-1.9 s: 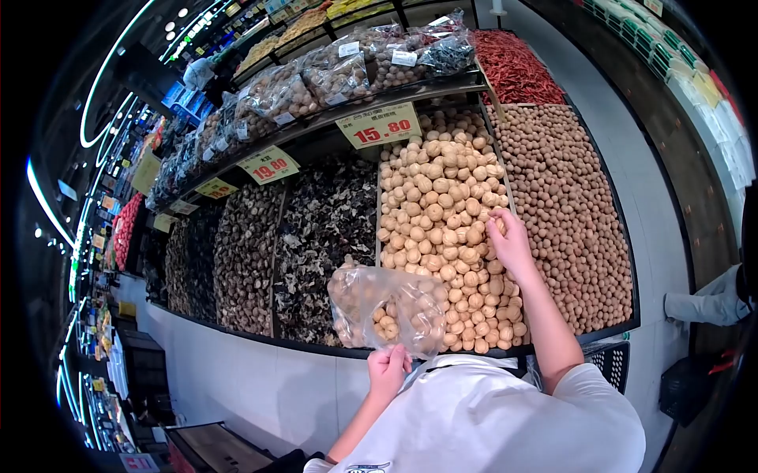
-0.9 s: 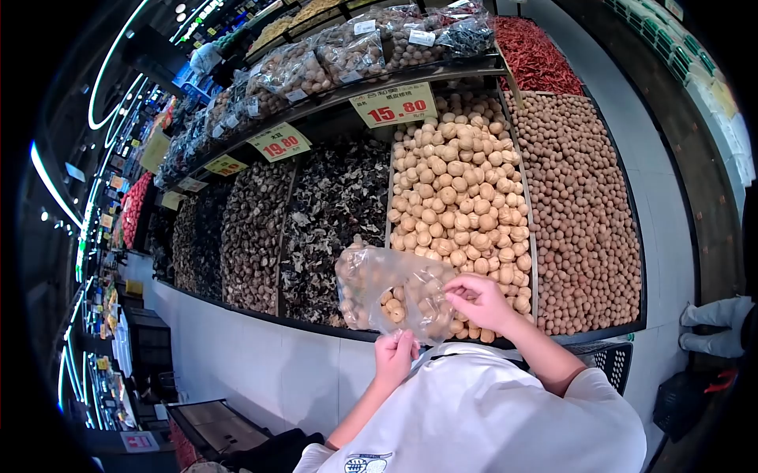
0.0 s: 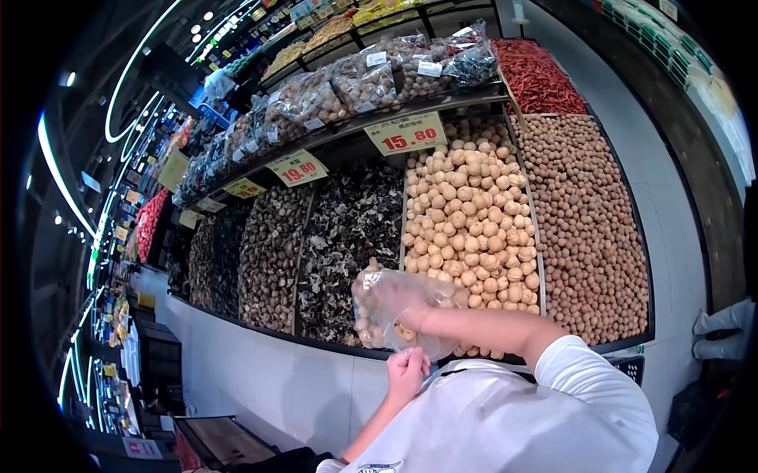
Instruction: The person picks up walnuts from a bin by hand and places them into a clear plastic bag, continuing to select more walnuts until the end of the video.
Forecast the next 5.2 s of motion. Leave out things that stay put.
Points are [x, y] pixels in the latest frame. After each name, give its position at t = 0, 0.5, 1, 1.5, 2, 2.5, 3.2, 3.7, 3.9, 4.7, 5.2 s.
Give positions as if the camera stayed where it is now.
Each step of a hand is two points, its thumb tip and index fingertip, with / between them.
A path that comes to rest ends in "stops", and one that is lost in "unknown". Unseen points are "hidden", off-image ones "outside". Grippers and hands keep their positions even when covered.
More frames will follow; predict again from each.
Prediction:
handful of tan walnuts: hidden hidden hidden hidden hidden hidden [474, 302] [492, 207] [488, 206] [492, 175] [508, 178]
right hand: [390, 301]/[386, 290] [385, 299]/[382, 296] [383, 303]/[382, 297] [385, 309]/[385, 302] [381, 309]/[382, 296] [385, 306]/[384, 300] [460, 310]/[455, 303] [485, 217]/[491, 201] [479, 215]/[487, 199] [484, 179]/[494, 166] [497, 184]/[507, 172]

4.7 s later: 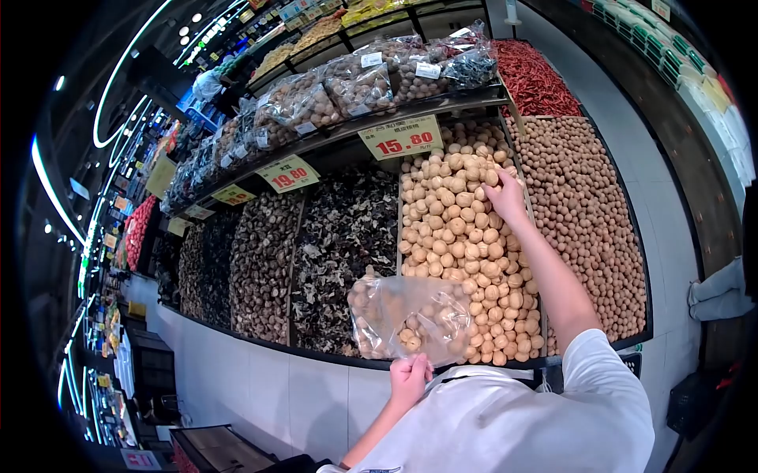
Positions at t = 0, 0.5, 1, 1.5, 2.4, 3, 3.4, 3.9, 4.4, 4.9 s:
clear plastic bag of walnuts: [409, 318] [409, 317] [408, 320] [405, 322] [388, 326] [374, 324] [365, 321] [369, 311] [374, 307] [379, 310]
handful of tan walnuts: [491, 180] [508, 183] [506, 201] [497, 181] hidden hidden hidden hidden hidden hidden
left hand: [421, 355]/[430, 371] [425, 352]/[433, 369] [425, 353]/[433, 368] [423, 354]/[431, 369] [417, 359]/[422, 374] [421, 373]/[417, 382] [413, 375]/[409, 381] [415, 363]/[407, 368] [416, 357]/[408, 362] [421, 358]/[413, 364]
right hand: [483, 185]/[494, 170] [497, 189]/[506, 177] [500, 206]/[503, 200] [498, 185]/[496, 182] [523, 215]/[518, 216] [389, 326]/[377, 310] [344, 317]/[335, 292] [332, 310]/[329, 296] [343, 297]/[343, 297] [343, 301]/[339, 299]

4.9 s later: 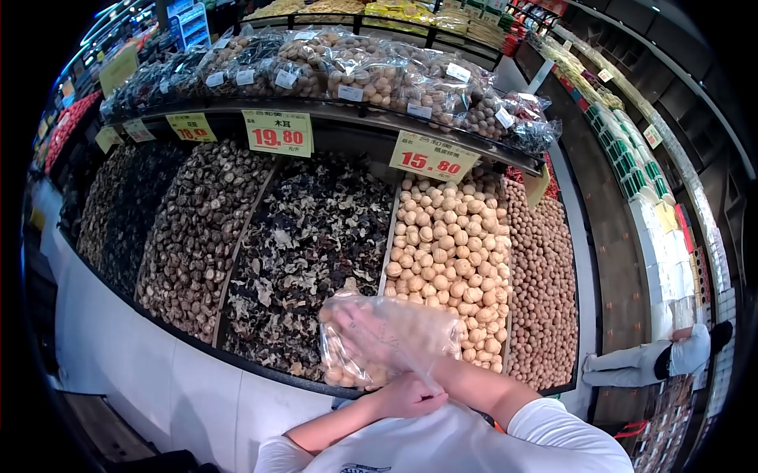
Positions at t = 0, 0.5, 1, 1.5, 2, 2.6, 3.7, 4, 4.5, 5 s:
handful of tan walnuts: hidden hidden [494, 317] [482, 283] [469, 307] [493, 303] hidden hidden hidden hidden
left hand: [442, 397]/[428, 402] [436, 395]/[422, 400] [431, 384]/[420, 396] [418, 387]/[414, 397] [423, 391]/[416, 397] [424, 386]/[417, 397] [428, 393]/[416, 401] [429, 398]/[416, 403] stops
right hand: [346, 323]/[333, 317] [372, 335]/[368, 321] [481, 318]/[486, 307] [474, 282]/[481, 269] [460, 307]/[468, 297] [484, 313]/[490, 303] [397, 351]/[395, 347] [362, 339]/[359, 324] [356, 340]/[352, 325] [352, 338]/[348, 323]

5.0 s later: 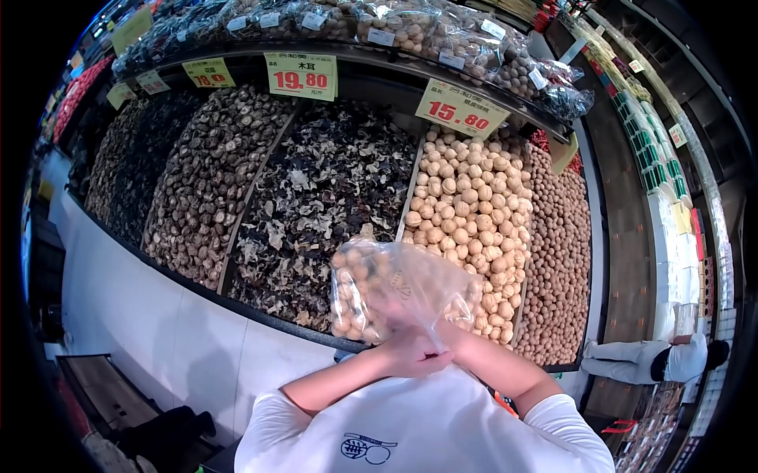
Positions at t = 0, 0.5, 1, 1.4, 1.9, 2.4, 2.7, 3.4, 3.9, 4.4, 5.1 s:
clear plastic bag of walnuts: [400, 291] [402, 295] [407, 301] [417, 304] [429, 307] [436, 309] [440, 310] [446, 309] [442, 309] [442, 310] [433, 309]
handful of tan walnuts: hidden hidden [481, 325] [497, 332] [482, 316] [488, 314] [523, 300] [531, 294] hidden hidden hidden
left hand: [447, 356]/[434, 360] [444, 356]/[430, 364] [442, 353]/[430, 363] [439, 353]/[434, 366] [431, 340]/[432, 354] [431, 338]/[432, 354] [437, 338]/[437, 355] [446, 336]/[445, 353] [443, 341]/[444, 356] stops
right hand: [365, 286]/[362, 269] [363, 289]/[360, 274] [492, 324]/[483, 309] [503, 325]/[498, 318] [474, 322]/[481, 308] [482, 323]/[486, 308] [518, 307]/[526, 290] [529, 295]/[533, 281] [500, 290]/[505, 278] [508, 319]/[511, 311] [398, 284]/[391, 272]

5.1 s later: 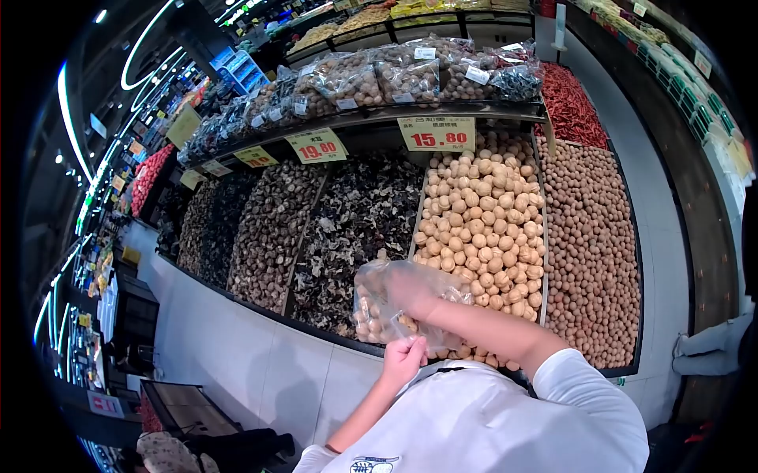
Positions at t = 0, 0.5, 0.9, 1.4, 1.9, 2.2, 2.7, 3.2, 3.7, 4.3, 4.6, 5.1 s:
clear plastic bag of walnuts: [407, 305] [402, 297] [398, 299] [388, 307] [388, 307] [390, 304] [390, 302] stops
handful of tan walnuts: hidden hidden hidden hidden [427, 317] [471, 345] [477, 309] [455, 213] [471, 212] [505, 245] [506, 233] hidden
left hand: [424, 339]/[426, 354] [423, 332]/[426, 348] [418, 336]/[420, 350] [408, 343]/[412, 356] [403, 343]/[405, 357] [396, 335]/[400, 351] [401, 325]/[404, 340] stops
right hand: [392, 290]/[388, 281] [389, 282]/[388, 273] [387, 288]/[385, 272] [366, 291]/[359, 282] [421, 303]/[415, 287] [479, 343]/[466, 320] [479, 301]/[477, 292] [454, 222]/[453, 205] [464, 220]/[466, 203] [492, 245]/[502, 235] [501, 237]/[506, 221] [455, 226]/[454, 210]

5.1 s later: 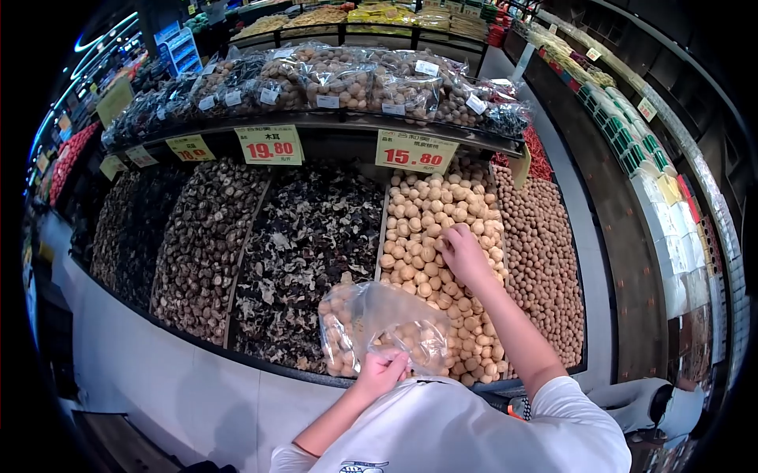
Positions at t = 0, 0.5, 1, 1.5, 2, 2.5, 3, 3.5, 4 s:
left hand: [404, 355]/[406, 370] [415, 355]/[414, 371] [427, 371]/[418, 381] [429, 377]/[418, 385] [431, 377]/[418, 387] [431, 380]/[421, 389] [429, 377]/[422, 388] stops
right hand: [442, 252]/[442, 236] [458, 305]/[458, 302] [369, 328]/[361, 316] [332, 341]/[327, 308] [331, 324]/[324, 314] [330, 340]/[325, 315] [356, 308]/[335, 308] stops

